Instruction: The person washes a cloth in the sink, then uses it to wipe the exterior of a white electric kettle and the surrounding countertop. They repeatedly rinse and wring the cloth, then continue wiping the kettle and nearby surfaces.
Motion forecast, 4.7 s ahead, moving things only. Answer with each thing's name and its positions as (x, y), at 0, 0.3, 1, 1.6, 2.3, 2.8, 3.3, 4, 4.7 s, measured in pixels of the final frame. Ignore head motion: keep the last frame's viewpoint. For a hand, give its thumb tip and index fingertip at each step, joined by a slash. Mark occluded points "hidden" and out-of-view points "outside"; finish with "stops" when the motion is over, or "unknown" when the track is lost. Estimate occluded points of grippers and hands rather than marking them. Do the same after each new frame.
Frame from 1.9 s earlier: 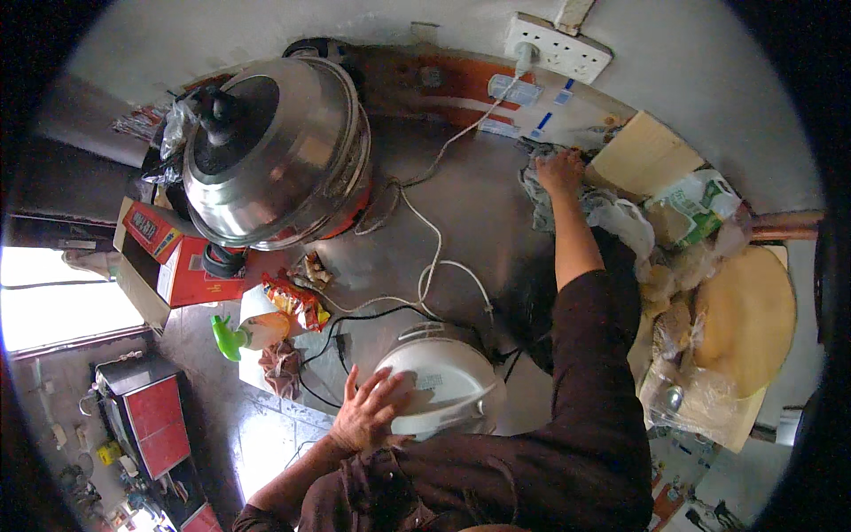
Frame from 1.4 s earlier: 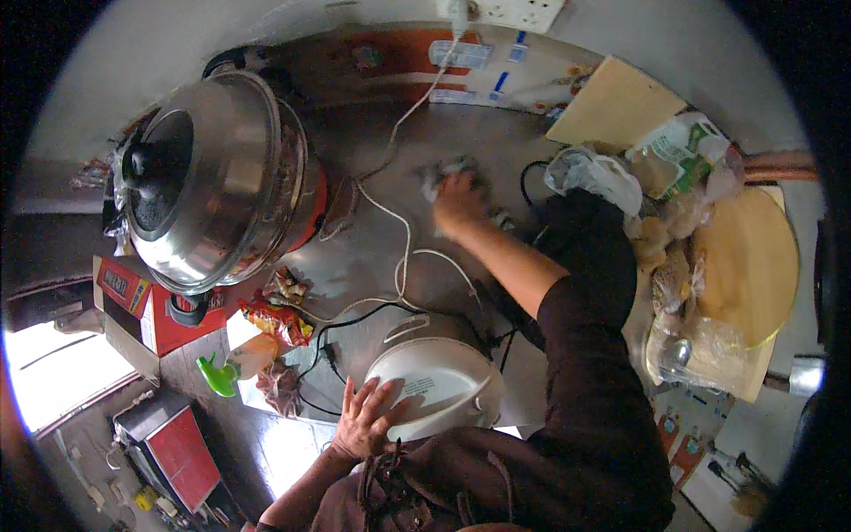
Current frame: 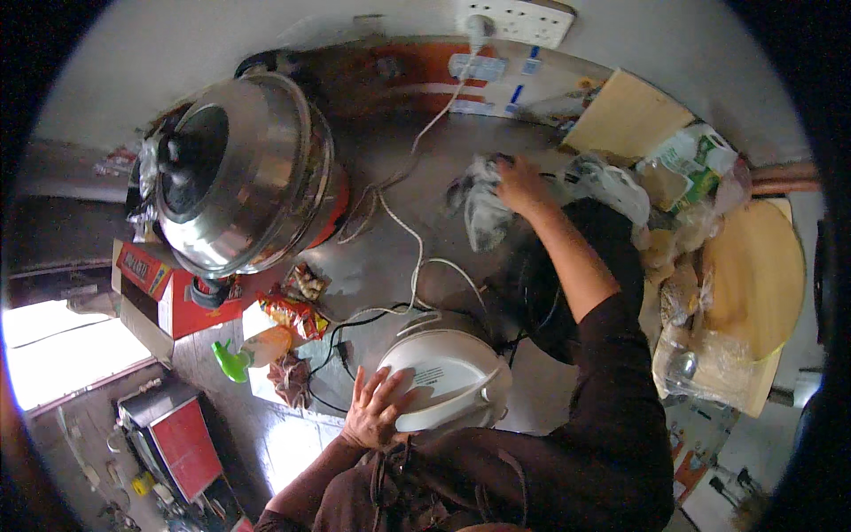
grey cloth: (481, 202) (485, 186) (394, 146) (412, 210) (553, 285) (573, 419) (542, 402) (542, 402) hidden
pink cloth: (290, 380) (290, 380) (290, 380) (290, 380) (290, 380) (290, 380) (290, 380) (290, 380) (304, 349)
left hand: (417, 431)/(414, 391) (418, 433)/(418, 394) (403, 420)/(407, 404) (420, 431)/(417, 387) (424, 418)/(420, 379) (339, 421)/(334, 411) (320, 445)/(316, 443) (322, 473)/(320, 474) (291, 498)/(290, 497)
right hand: (499, 190)/(501, 168) (478, 167)/(481, 148) (358, 134)/(359, 127) (395, 241)/(393, 234) (601, 243)/(587, 233) (606, 393)/(601, 386) (554, 343)/(558, 325) (411, 431)/(402, 412) (308, 368)/(303, 354)

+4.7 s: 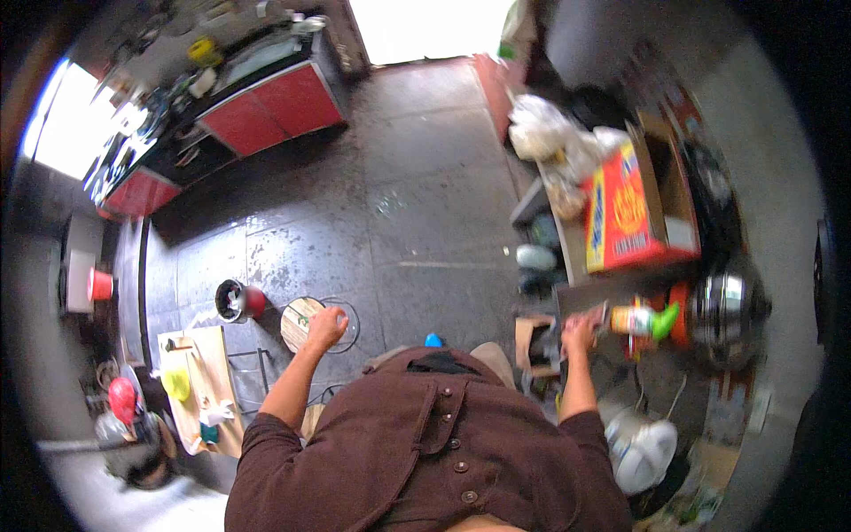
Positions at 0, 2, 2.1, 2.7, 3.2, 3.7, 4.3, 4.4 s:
pink cloth: (586, 322) (248, 63) (257, 68) (268, 83) (251, 70) (256, 70) (266, 94) (261, 90)
left hand: (347, 321)/(342, 316) (221, 85)/(222, 87) (224, 84)/(224, 85) (264, 91)/(262, 88) (257, 69)/(264, 68) (256, 69)/(261, 66) (254, 97)/(255, 96) (257, 87)/(262, 91)
right hand: (568, 328)/(579, 320) (257, 48)/(262, 50) (270, 54)/(277, 52) (274, 82)/(276, 76) (241, 76)/(244, 75) (254, 69)/(257, 71) (277, 85)/(283, 87) (267, 82)/(272, 81)

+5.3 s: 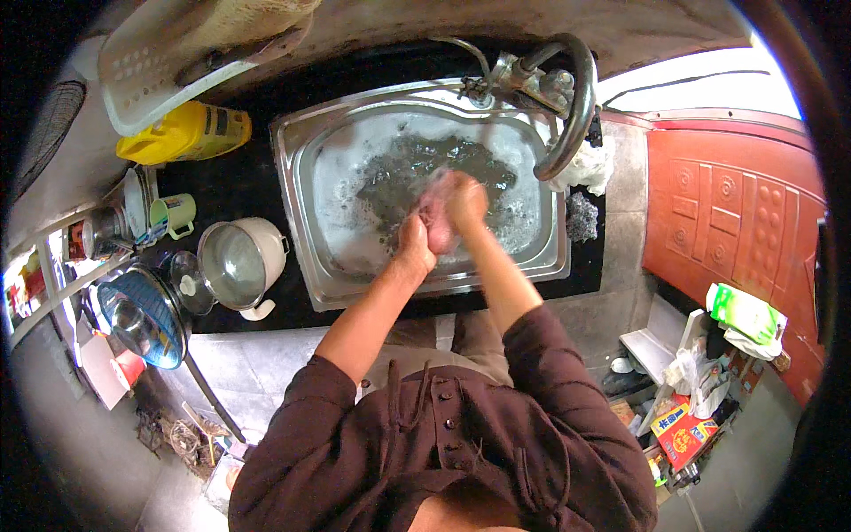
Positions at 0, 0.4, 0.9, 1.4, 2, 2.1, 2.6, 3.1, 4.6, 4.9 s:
pink cloth: (437, 213) (426, 205) (418, 215) (422, 208) (431, 216) (408, 228) (420, 219) (437, 225) (568, 448) (564, 471)
left hand: (416, 190)/(429, 192) (409, 231)/(404, 207) (412, 202)/(430, 196) (404, 192)/(417, 200) (412, 205)/(419, 210) (413, 200)/(429, 205) (405, 191)/(441, 208) (428, 209)/(427, 209) (545, 380)/(541, 371) (578, 384)/(577, 376)
right hand: (433, 187)/(438, 187) (454, 204)/(462, 185) (387, 245)/(392, 237) (404, 210)/(413, 213) (420, 229)/(425, 230) (406, 244)/(407, 239) (408, 256)/(401, 245) (436, 205)/(431, 217) (571, 452)/(568, 443) (570, 478)/(564, 473)

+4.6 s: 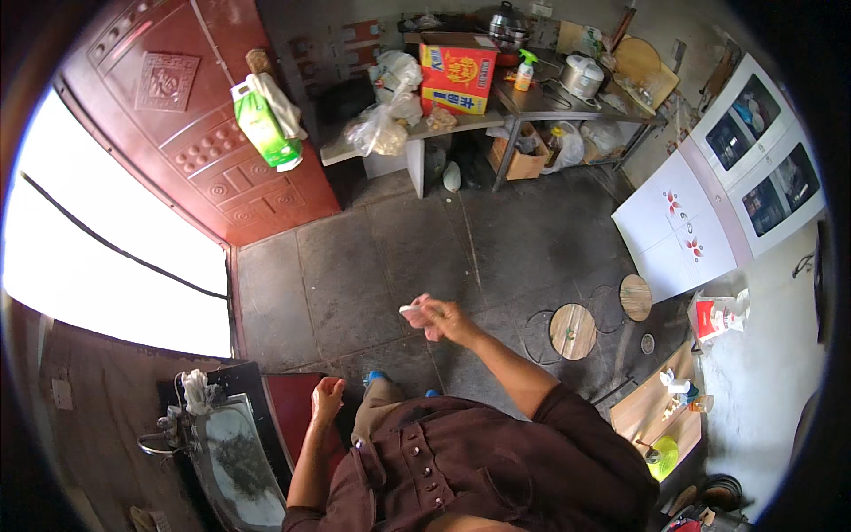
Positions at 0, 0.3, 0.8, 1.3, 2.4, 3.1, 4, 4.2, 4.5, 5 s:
pink cloth: (422, 317) (506, 267) (589, 204) (590, 155) (591, 78) (589, 79) (587, 71) (579, 77) stops
left hand: (341, 382)/(339, 384) (364, 322)/(360, 324) (569, 204)/(577, 195) (612, 186)/(618, 185) (576, 67)/(573, 61) (577, 68)/(563, 62) (586, 83)/(559, 71) (588, 83)/(560, 72) (579, 88)/(558, 76) (579, 84)/(557, 74)
right hand: (423, 312)/(418, 317) (514, 252)/(517, 259) (628, 185)/(615, 185) (617, 173)/(602, 165) (592, 70)/(596, 63) (589, 82)/(587, 75) (574, 62)/(570, 63) (567, 64)/(565, 67) (564, 69)/(561, 69) (571, 63)/(571, 67)

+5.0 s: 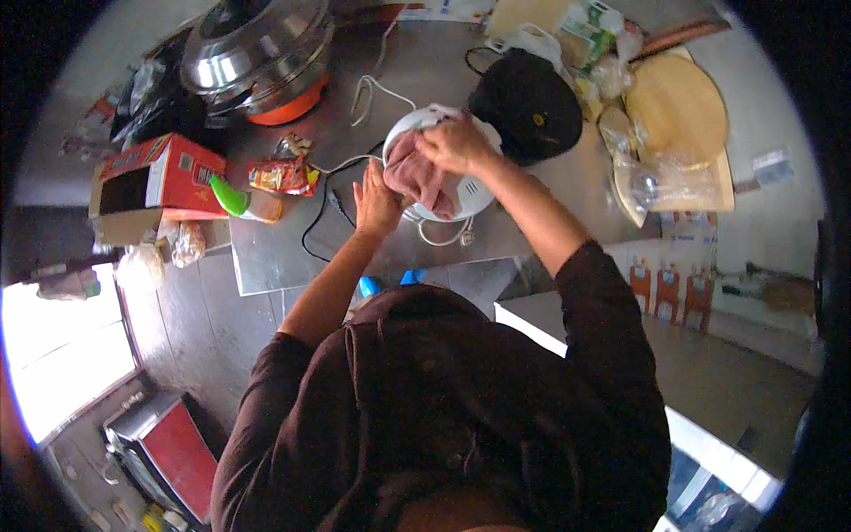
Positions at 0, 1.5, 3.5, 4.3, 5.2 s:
pink cloth: (420, 170) (488, 149) (377, 242) (392, 164) (454, 117)
white electric cooker pot: (441, 165) (440, 168) (448, 166) (440, 173) (443, 185)
left hand: (421, 197)/(377, 159) (441, 162)/(438, 128) (367, 225)/(381, 221) (406, 184)/(413, 178) (457, 126)/(468, 137)
right hand: (421, 134)/(430, 137) (483, 141)/(477, 135) (368, 282)/(369, 258) (443, 144)/(459, 153) (451, 183)/(465, 182)

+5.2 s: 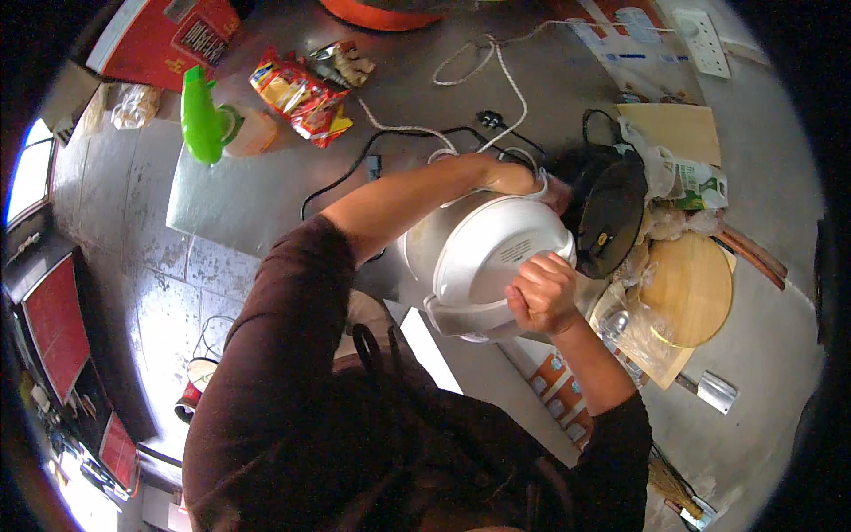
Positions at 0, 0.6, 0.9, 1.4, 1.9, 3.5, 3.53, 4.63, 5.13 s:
pink cloth: (552, 190) (482, 159) (395, 210) (351, 256) (320, 262) (320, 244) (322, 243) (339, 226) (325, 231)
white electric cooker pot: (492, 263) (493, 263) (493, 263) (613, 218) (624, 87) (590, 63) stops
white power cord with plug: (428, 277) (428, 277) (428, 277) (428, 277) (428, 277) (533, 216) (535, 213) (751, 284) (753, 124)
left hand: (550, 209)/(543, 217) (431, 169)/(432, 171) (391, 203)/(408, 216) (344, 217)/(366, 240) (294, 225)/(327, 236) (318, 228)/(325, 215) (319, 230)/(327, 216) (323, 226)/(327, 201) (311, 244)/(305, 216)
right hand: (509, 286)/(520, 289) (511, 272)/(518, 278) (511, 270)/(519, 279) (735, 216)/(702, 234) (674, 67)/(675, 90) (494, 239)/(526, 231) (498, 234)/(530, 226) (714, 280)/(718, 269) (751, 149)/(752, 142)

